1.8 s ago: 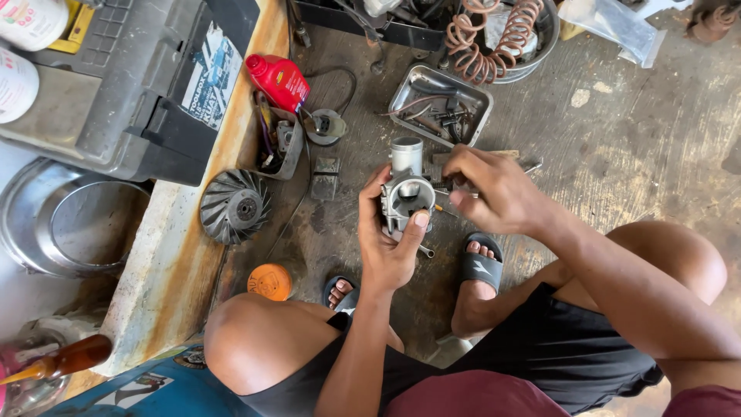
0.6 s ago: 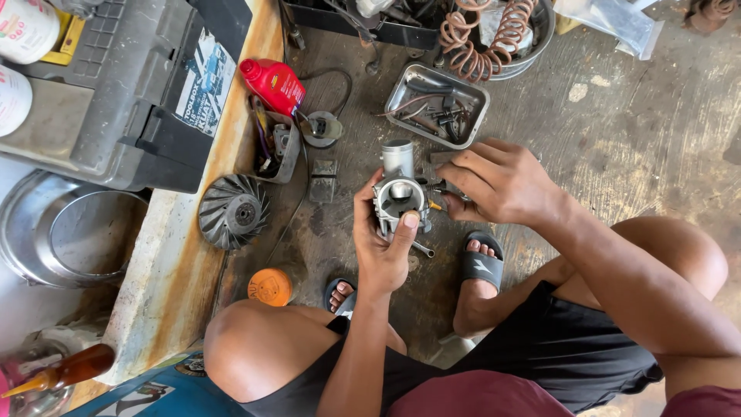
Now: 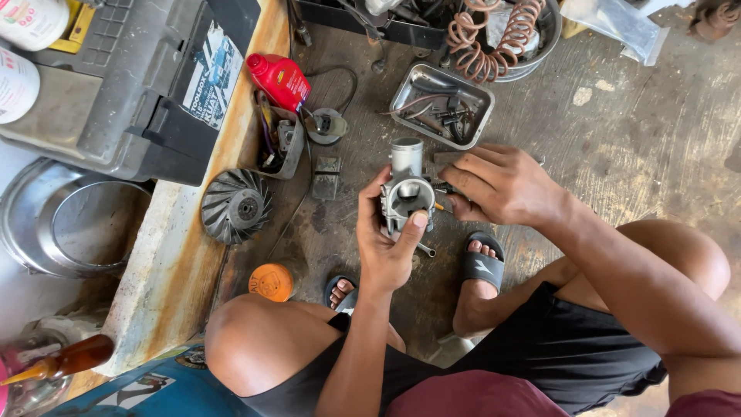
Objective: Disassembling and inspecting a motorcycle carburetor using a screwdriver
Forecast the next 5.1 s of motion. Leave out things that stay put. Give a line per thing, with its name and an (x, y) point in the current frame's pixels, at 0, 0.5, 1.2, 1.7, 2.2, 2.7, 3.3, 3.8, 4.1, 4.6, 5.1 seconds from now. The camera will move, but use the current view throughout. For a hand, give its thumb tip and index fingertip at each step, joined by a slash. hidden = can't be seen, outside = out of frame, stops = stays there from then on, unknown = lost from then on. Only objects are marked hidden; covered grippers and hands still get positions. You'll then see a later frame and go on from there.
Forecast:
silver metal carburetor body: (408, 192) (410, 192) (406, 192) (408, 192) (407, 190) (405, 193) (419, 197) (442, 203) (440, 204) (445, 207) (451, 207)
left hand: (424, 218)/(390, 173) (426, 216)/(393, 170) (421, 217)/(390, 172) (423, 216)/(391, 172) (424, 216)/(388, 173) (423, 221)/(387, 175) (437, 226)/(403, 172) (453, 233)/(426, 183) (454, 233)/(425, 183) (464, 238)/(432, 180) (473, 240)/(439, 183)
right hand: (451, 190)/(447, 172) (452, 175)/(451, 206) (449, 191)/(460, 199) (445, 197)/(442, 176) (451, 185)/(449, 168) (453, 189)/(447, 171) (463, 175)/(448, 145) (454, 175)/(477, 190) (456, 169)/(454, 176) (462, 184)/(465, 191) (465, 189)/(478, 195)

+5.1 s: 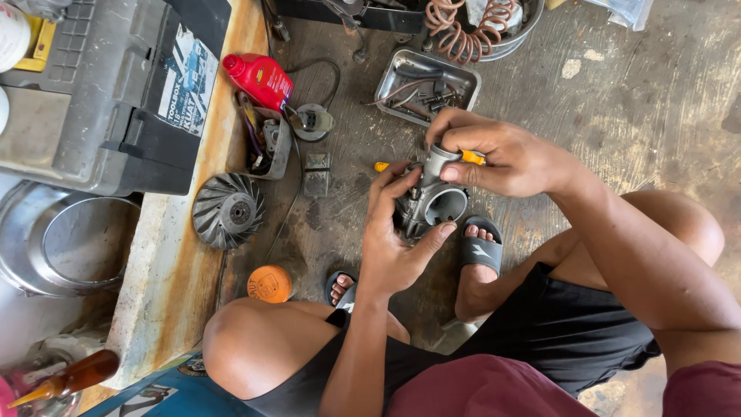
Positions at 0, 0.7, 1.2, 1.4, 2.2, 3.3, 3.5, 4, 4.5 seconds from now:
silver metal carburetor body: (433, 196) (432, 195) (432, 196) (434, 194) (431, 196) (398, 188) stops
left hand: (457, 227)/(418, 172) (459, 225)/(417, 172) (460, 225)/(416, 172) (463, 224)/(417, 171) (464, 225)/(413, 187) (428, 210)/(377, 189) (425, 215)/(375, 192) (432, 221)/(380, 195) (425, 222)/(376, 194)
right hand: (446, 176)/(459, 181) (450, 170)/(459, 177) (445, 171)/(455, 183) (447, 166)/(455, 178) (445, 163)/(468, 179) (433, 192)/(431, 174) (434, 196)/(431, 176) (438, 173)/(451, 199) (439, 192)/(436, 170)

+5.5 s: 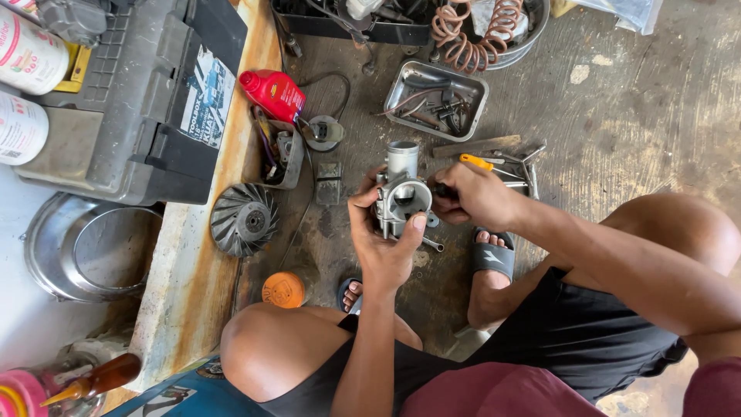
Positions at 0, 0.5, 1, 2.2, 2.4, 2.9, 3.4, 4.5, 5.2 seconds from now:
left hand: (424, 218)/(382, 195) (414, 220)/(376, 197) (414, 219)/(377, 194) (408, 219)/(373, 191) (405, 219)/(371, 194) (414, 219)/(377, 191) stops
right hand: (442, 181)/(455, 200) (438, 192)/(445, 185) (438, 176)/(455, 216) (434, 177)/(438, 213) (431, 197)/(435, 192) (436, 172)/(440, 214) (445, 180)/(448, 206) (437, 183)/(442, 210) (433, 189)/(438, 214)

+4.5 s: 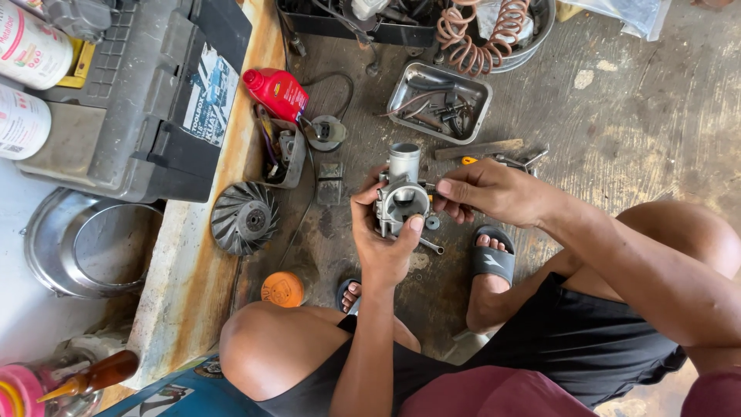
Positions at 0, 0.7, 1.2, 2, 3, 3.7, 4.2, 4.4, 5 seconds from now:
right hand: (442, 183)/(446, 211) (437, 189)/(442, 215) (439, 192)/(443, 208) (439, 194)/(442, 209) (437, 183)/(435, 195) (445, 173)/(444, 200) (434, 198)/(441, 196) (430, 199)/(436, 189) (439, 189)/(440, 188)

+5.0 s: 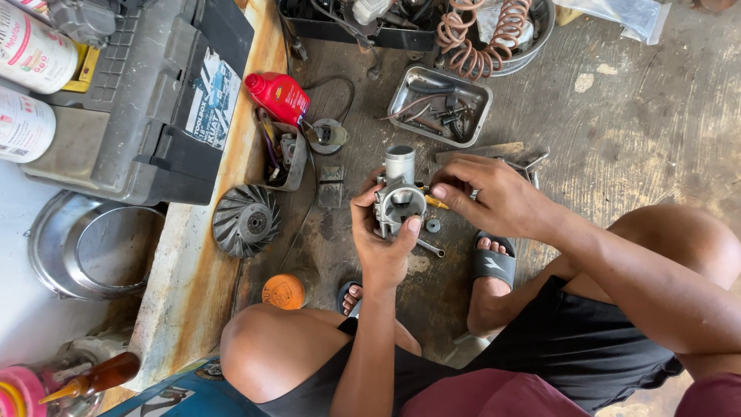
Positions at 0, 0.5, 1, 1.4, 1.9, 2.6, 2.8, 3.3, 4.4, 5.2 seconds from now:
silver metal carburetor body: (401, 197) (411, 201) (422, 202) (425, 202) (426, 198) (410, 182) (411, 184) (401, 194) (393, 193) (399, 195)
cylindrical metal throttle slide: hidden hidden hidden hidden hidden hidden hidden (413, 193) (449, 151) (459, 164)
left hand: (417, 220)/(380, 190) (442, 226)/(387, 172) (439, 224)/(410, 173) (443, 235)/(415, 177) (435, 221)/(396, 172) (421, 206)/(419, 205) (415, 209)/(421, 198) (414, 210)/(409, 191) (395, 204)/(401, 197) (398, 212)/(394, 211)
right hand: (439, 189)/(440, 189) (443, 189)/(441, 177) (438, 212)/(450, 207) (440, 213)/(457, 207) (445, 184)/(458, 190) (418, 193)/(434, 187) (416, 197)/(428, 190) (414, 209)/(414, 201) (469, 144)/(458, 146) (473, 169)/(455, 135)

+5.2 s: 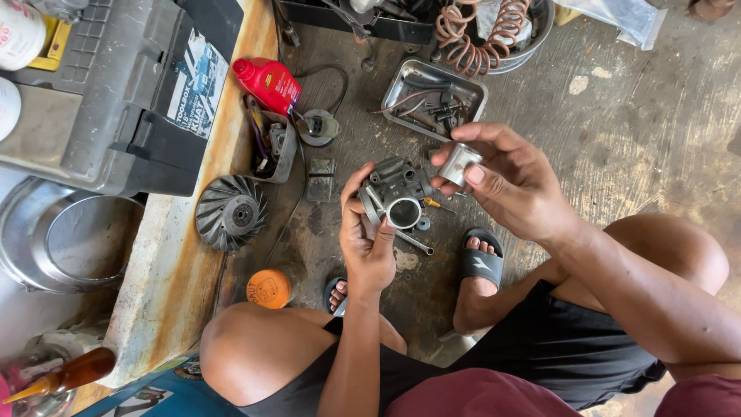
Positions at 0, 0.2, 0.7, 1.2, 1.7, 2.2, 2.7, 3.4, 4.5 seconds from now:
silver metal carburetor body: (395, 195) (394, 195) (395, 191) (395, 190) (398, 191) (398, 190) (392, 190) (392, 193) (325, 187)
cylindrical metal throttle slide: (459, 164) (459, 167) (460, 184) (454, 200) (451, 203) (453, 201) (446, 189) (450, 194) (381, 185)
left hand: (394, 213)/(390, 211) (396, 214)/(384, 215) (396, 211)/(385, 213) (391, 208)/(385, 203) (396, 207)/(389, 204) (396, 208)/(389, 204) (391, 207)/(383, 205) (393, 214)/(372, 206) (296, 185)/(305, 182)
right hand: (473, 171)/(455, 134) (467, 182)/(453, 138) (449, 206)/(451, 158) (437, 201)/(446, 179) (439, 200)/(446, 185) (444, 204)/(442, 199) (439, 198)/(459, 198) (439, 187)/(458, 174) (377, 197)/(375, 179)

